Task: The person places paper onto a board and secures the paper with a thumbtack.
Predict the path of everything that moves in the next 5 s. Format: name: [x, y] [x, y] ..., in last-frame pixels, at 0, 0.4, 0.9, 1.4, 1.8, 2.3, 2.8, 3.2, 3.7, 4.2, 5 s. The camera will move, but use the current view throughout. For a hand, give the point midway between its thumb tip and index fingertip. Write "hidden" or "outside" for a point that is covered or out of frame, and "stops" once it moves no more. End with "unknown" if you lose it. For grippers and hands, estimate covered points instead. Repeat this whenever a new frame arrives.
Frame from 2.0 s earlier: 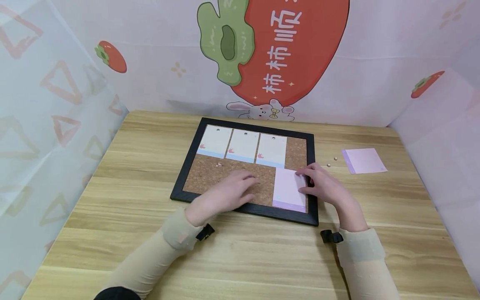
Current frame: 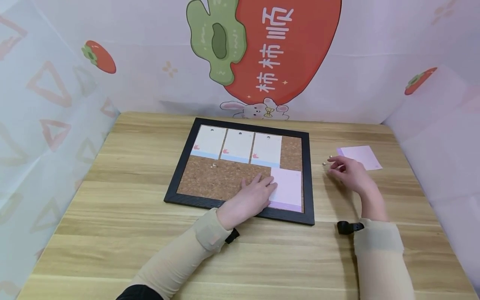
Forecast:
metal thumbtack: [324, 163] [324, 163] [323, 163] [322, 163] [315, 163] [314, 154] [313, 154] [306, 161] [306, 166] [297, 172] [285, 173]
right hand: [325, 166] [324, 164] [322, 164] [321, 163] [314, 161] [315, 153] [311, 153] [307, 160] [304, 165] [296, 171] [284, 173]

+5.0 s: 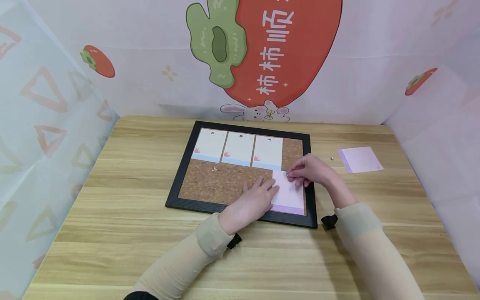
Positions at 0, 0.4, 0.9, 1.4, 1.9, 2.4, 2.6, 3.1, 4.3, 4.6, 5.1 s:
right hand: [285, 176] [284, 175] [285, 175] [285, 176] [284, 175] [284, 176] [284, 176] [285, 176] [285, 177] [285, 178] [295, 170]

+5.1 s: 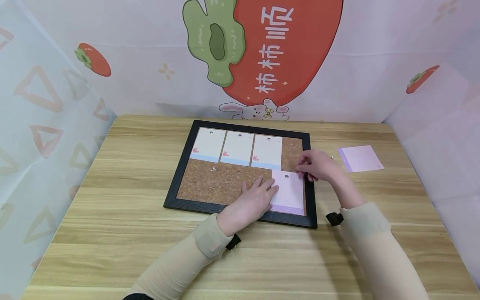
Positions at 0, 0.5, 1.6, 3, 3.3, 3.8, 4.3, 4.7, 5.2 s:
left hand: [272, 197] [272, 197] [258, 181] [179, 165] stops
right hand: [295, 170] [298, 181] [297, 190] [298, 190] [299, 187] [304, 179] [336, 163] [364, 160] [372, 162]

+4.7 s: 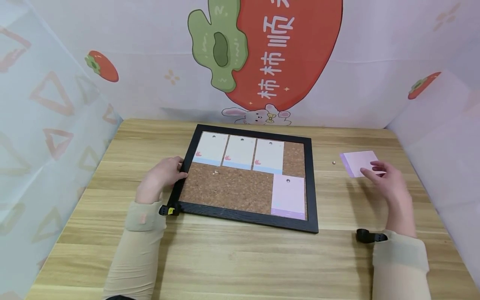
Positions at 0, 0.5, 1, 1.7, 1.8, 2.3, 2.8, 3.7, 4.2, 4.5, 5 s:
pink note paper: [361, 163] [361, 163] [360, 163] [361, 162] [362, 162] [361, 163] [362, 162] [344, 157] [315, 164] [302, 169] [275, 179]
right hand: [365, 165] [373, 167] [371, 173] [373, 169] [374, 168] [380, 166] [382, 165] [364, 151] [332, 152] [316, 156] [289, 166]

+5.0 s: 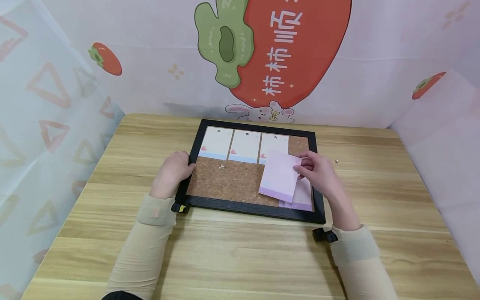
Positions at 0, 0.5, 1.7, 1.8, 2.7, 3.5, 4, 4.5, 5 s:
pink note paper: [280, 176] [275, 179] [266, 181] [266, 181] [262, 181] stops
right hand: [293, 163] [285, 167] [275, 169] [274, 169] [270, 167] [269, 169] [269, 170] [269, 169] [267, 183]

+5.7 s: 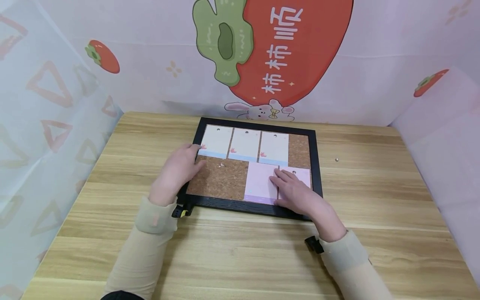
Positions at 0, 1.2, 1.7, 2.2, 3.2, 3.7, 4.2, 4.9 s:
metal thumbtack: [337, 159] [337, 159] [337, 159] [337, 159] [337, 159] [337, 161] [336, 162] [328, 165]
left hand: [199, 156] [248, 186] stops
right hand: [270, 191] [271, 193] [273, 187] [291, 171] [338, 158] [334, 159] [335, 160] [329, 160]

